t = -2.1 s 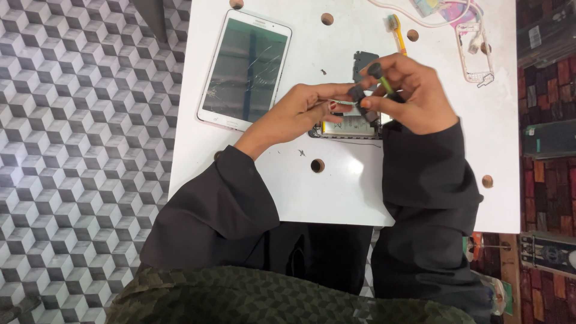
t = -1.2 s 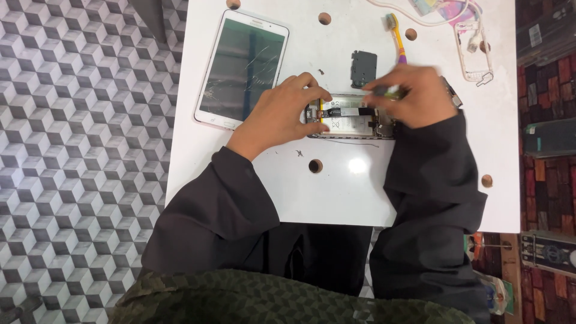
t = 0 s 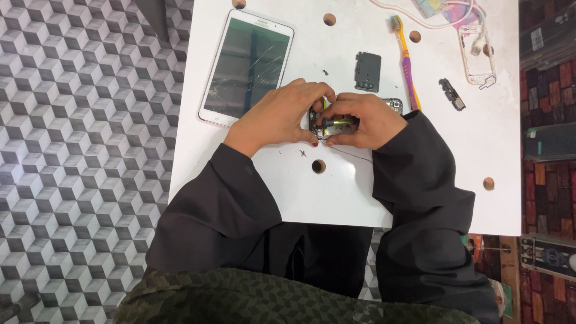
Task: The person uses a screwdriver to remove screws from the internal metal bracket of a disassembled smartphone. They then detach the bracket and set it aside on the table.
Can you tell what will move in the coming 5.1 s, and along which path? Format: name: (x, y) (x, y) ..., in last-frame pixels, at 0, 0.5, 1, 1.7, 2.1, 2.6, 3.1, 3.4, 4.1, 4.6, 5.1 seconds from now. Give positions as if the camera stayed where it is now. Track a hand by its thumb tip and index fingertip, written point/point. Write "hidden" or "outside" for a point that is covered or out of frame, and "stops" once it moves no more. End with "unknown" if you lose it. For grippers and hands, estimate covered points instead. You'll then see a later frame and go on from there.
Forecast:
green and black screwdriver: (338, 123) (339, 120) (362, 89) (349, 87) (349, 86) (343, 95) (341, 97) (345, 87) (345, 84) (325, 61) (330, 60)
small dark circuit board: (314, 119) (314, 116) (306, 105) (296, 90) hidden hidden hidden hidden hidden hidden hidden
left hand: (316, 148)/(331, 103) (317, 130)/(316, 116) (297, 76)/(294, 65) (302, 100)/(305, 85) (314, 144)/(311, 98) stops
right hand: (329, 148)/(323, 119) (328, 142)/(328, 117) (362, 85)/(355, 87) (355, 83)/(346, 89) (350, 82)/(346, 86) (341, 93)/(340, 94) (339, 95)/(339, 97) (349, 82)/(343, 86) (351, 76)/(342, 85) (322, 59)/(342, 30) (327, 70)/(350, 37)

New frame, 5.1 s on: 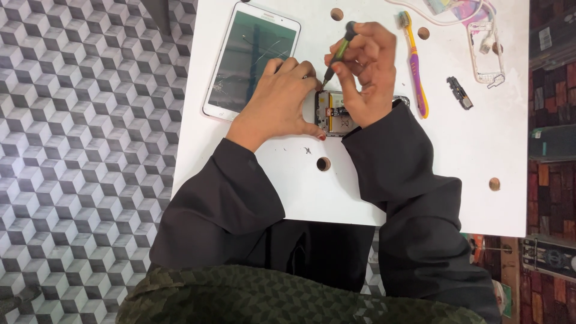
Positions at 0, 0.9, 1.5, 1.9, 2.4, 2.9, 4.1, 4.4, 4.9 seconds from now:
green and black screwdriver: (338, 55) (344, 56) (354, 57) (354, 60) (350, 61) (349, 60) (339, 73) stops
right hand: (335, 65)/(360, 31) (338, 69)/(369, 37) (352, 68)/(379, 41) (351, 69)/(378, 44) (343, 72)/(370, 45) (346, 63)/(371, 40) (340, 85)/(359, 56) (340, 85)/(360, 55) (332, 82)/(359, 52)

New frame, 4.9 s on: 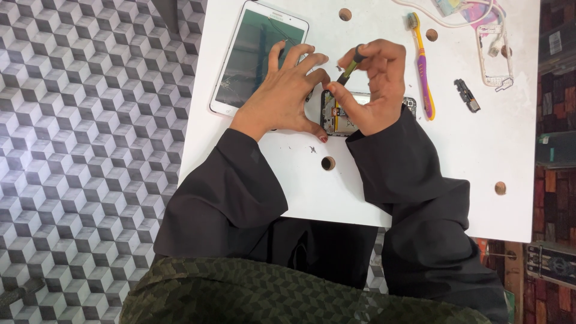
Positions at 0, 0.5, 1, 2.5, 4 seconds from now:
left hand: (324, 143)/(322, 89) (324, 141)/(321, 92) (324, 142)/(319, 94) (329, 126)/(330, 76) (324, 135)/(318, 86)

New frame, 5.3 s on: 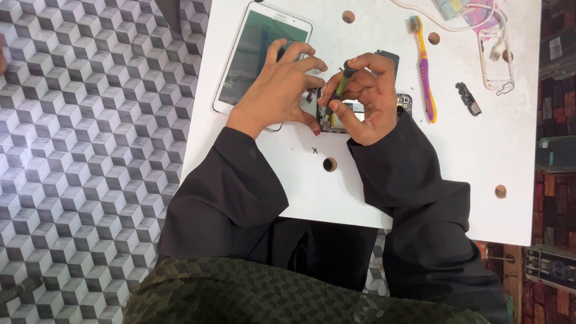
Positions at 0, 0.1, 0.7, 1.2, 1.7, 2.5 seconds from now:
green and black screwdriver: (340, 88) (334, 88) (335, 92) (339, 92) (353, 75) (346, 66)
right hand: (332, 102)/(352, 66) (329, 106)/(347, 67) (319, 110)/(346, 70) (340, 96)/(354, 75) (358, 61)/(378, 45) (337, 77)/(361, 31)

